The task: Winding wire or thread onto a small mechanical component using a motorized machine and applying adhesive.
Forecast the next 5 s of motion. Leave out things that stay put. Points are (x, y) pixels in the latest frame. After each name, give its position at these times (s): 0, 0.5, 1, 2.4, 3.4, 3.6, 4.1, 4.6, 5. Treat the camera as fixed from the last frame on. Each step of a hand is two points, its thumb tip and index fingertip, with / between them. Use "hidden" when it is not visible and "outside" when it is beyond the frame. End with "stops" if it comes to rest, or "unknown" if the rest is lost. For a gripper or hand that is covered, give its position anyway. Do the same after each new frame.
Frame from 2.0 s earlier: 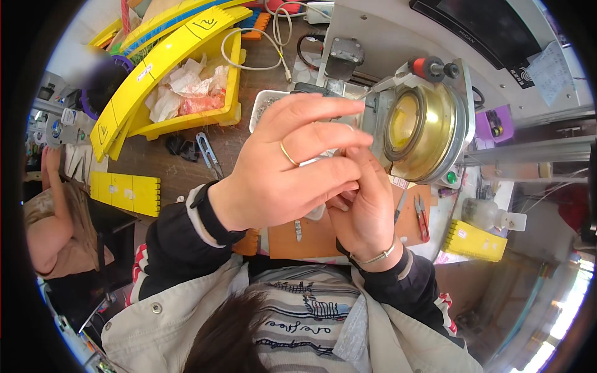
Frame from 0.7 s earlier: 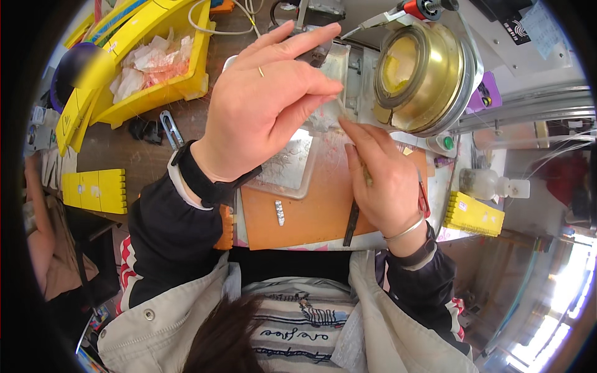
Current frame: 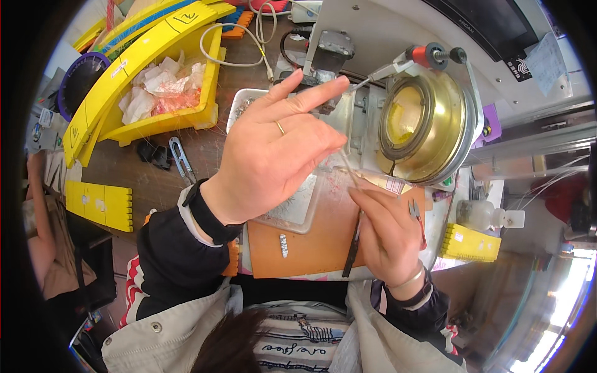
thin brush with white tip: (351, 173) (375, 150) (334, 196) (326, 182) stops
left hand: (321, 145)/(336, 143) (320, 143)/(333, 139) (306, 136)/(322, 138) (313, 155)/(330, 147) (321, 149)/(337, 140) (323, 151)/(338, 142) (325, 149)/(339, 144) (328, 155)/(338, 146) (329, 152)/(339, 143)
right hand: (366, 218)/(356, 192) (381, 220)/(373, 190) (352, 213)/(342, 175) (378, 252)/(396, 218) (377, 252)/(390, 221) stops

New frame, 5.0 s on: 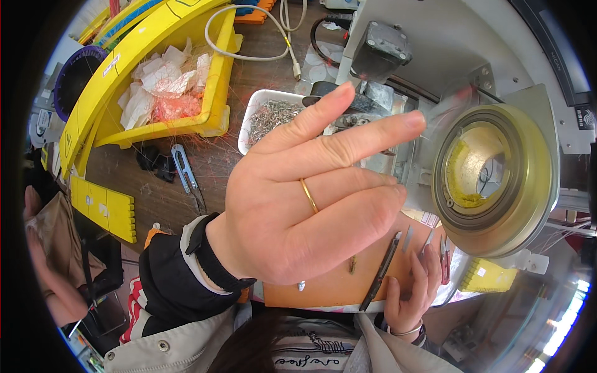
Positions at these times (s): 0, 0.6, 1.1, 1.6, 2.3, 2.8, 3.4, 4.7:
long black blade: (381, 271) (381, 271) (381, 271) (381, 271) (381, 271) (381, 271) (400, 292) (503, 236)
tiny hook with thread-wrapped line: hidden hidden hidden hidden hidden (393, 174) (394, 189) hidden
left hand: (370, 200)/(388, 197) (367, 199)/(388, 195) (369, 198)/(389, 195) (368, 199)/(388, 198) (366, 202)/(385, 203) (370, 169)/(378, 167) (376, 179)/(383, 182) (369, 210)/(392, 204)
right hand: (397, 281)/(414, 256) (397, 280)/(413, 254) (396, 279)/(413, 254) (395, 282)/(411, 256) (393, 280)/(411, 257) (402, 284)/(418, 268) (400, 292)/(398, 264) (465, 201)/(492, 184)

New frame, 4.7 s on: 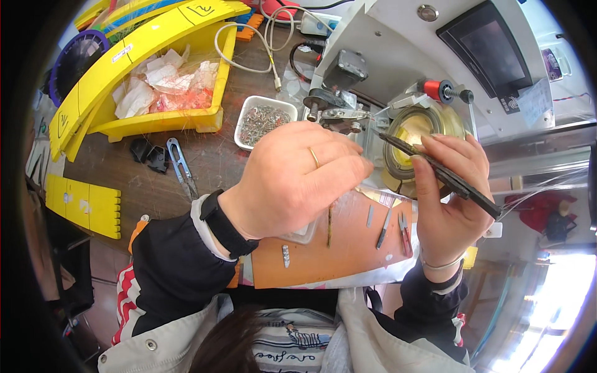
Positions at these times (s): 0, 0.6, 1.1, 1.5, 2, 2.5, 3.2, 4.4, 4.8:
long black blade: (440, 173) (435, 165) (490, 195) (378, 250) (362, 244) stops
red thread snips: (406, 235) (406, 235) (406, 235) (406, 235) (406, 235) (406, 235) (408, 232) (372, 175) (370, 165)
left hand: (344, 177)/(361, 166) (342, 185)/(362, 170) (346, 205)/(370, 190) (344, 185)/(357, 182) (127, 87)/(134, 66) (89, 88)/(109, 59) (146, 98)/(168, 72) (355, 106)/(347, 103) (367, 110)/(356, 110)
right hand: (411, 161)/(425, 144) (407, 152)/(423, 139) (485, 205)/(491, 189) (380, 251)/(376, 242) (391, 249)/(389, 232) (413, 256)/(419, 241) (405, 236)/(411, 229) (387, 157)/(356, 184) (382, 148)/(355, 175)

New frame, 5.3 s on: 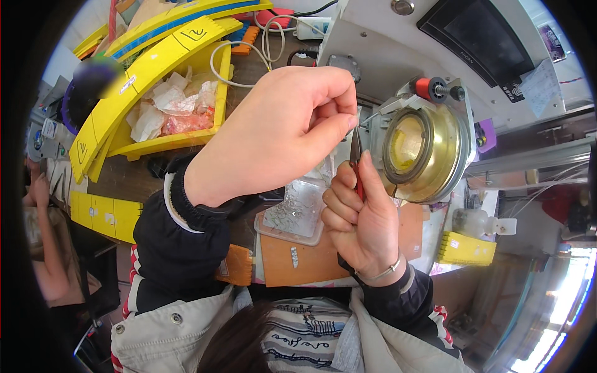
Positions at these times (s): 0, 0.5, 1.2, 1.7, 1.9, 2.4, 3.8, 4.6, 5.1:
red thread snips: (357, 165) (358, 163) (404, 238) (423, 227) (418, 230) stops
tiny hook with thread-wrapped line: (358, 121) (358, 122) hidden hidden hidden (319, 169) (358, 175) (330, 175) (363, 175)
left hand: (348, 121)/(340, 122) (349, 119)/(339, 120) (160, 38)/(194, 9) (144, 108)/(153, 87) (129, 121)/(133, 114) (292, 178)/(303, 173) (345, 179)/(348, 174) (235, 194)/(238, 170) (350, 180)/(351, 173)
right hand: (372, 151)/(352, 182) (370, 152)/(351, 179) (418, 233)/(384, 234) (433, 236)/(436, 219) (428, 242)/(435, 222) (337, 168)/(320, 146) (361, 173)/(358, 176) (371, 174)/(365, 179) (371, 173)/(362, 174)

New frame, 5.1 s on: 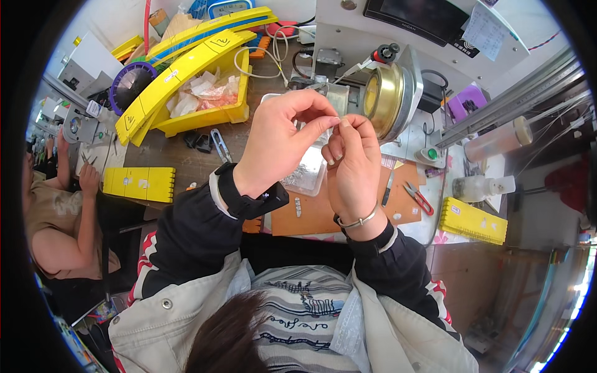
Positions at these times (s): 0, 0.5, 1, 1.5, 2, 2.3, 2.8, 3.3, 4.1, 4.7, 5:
small white glue bottle: (501, 186) (501, 186) (508, 187) (517, 223) (400, 155) (402, 160) (398, 157) (394, 153) (382, 143) stops
tiny hook with thread-wrapped line: (340, 120) (342, 126) (343, 131) (344, 137) (347, 138) (348, 142) stops
left hand: (330, 123)/(329, 118) (332, 128)/(335, 123) (319, 133)/(324, 127) (328, 141)/(333, 132) (326, 148)/(332, 134) (326, 152)/(338, 141) stops
right hand: (347, 120)/(341, 122) (393, 198)/(397, 183) (502, 188)/(502, 191) (533, 246)/(534, 218) (426, 194)/(437, 165) (436, 201)/(436, 169) (433, 201)/(435, 171) (432, 203)/(435, 170) (427, 186)/(429, 167) (435, 203)/(434, 170) (440, 202)/(437, 167)

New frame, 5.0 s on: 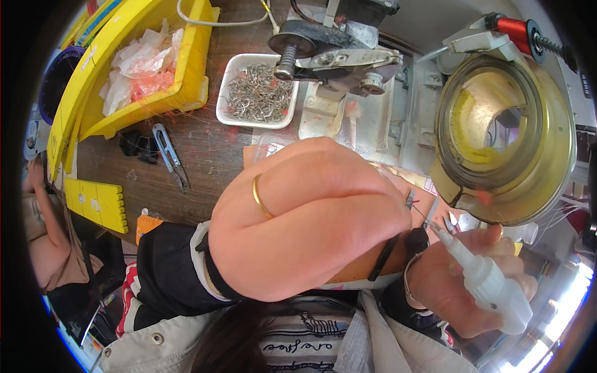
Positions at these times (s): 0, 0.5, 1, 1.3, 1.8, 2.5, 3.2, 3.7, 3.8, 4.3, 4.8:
long black blade: (388, 247) (388, 247) (388, 247) (388, 247) (393, 235) (444, 280) (445, 264) (436, 266) (433, 265) stops
small white glue bottle: (491, 286) hidden (554, 265) (540, 241) stops
tiny hook with thread-wrapped line: (413, 203) (353, 164) (354, 139) (352, 150) (388, 172) (414, 191) (416, 192) (415, 194) stops
left hand: (354, 214)/(393, 218) (333, 161)/(345, 159) (325, 139)/(337, 137) (324, 150)/(339, 147) (341, 167)/(366, 173) (378, 190)/(398, 198) (375, 203)/(398, 206) (377, 203)/(402, 206) (377, 204)/(400, 206) (375, 202)/(393, 208) (379, 205)/(395, 209)
right hand: (499, 332)/(518, 274) (527, 336)/(537, 310) (553, 253)/(551, 244) (530, 252)/(536, 244) (379, 248)/(393, 231) (438, 284)/(443, 267) (402, 297)/(421, 282) (396, 287)/(408, 271) (396, 285)/(407, 271) (401, 282)/(407, 272) (405, 274)/(409, 267)

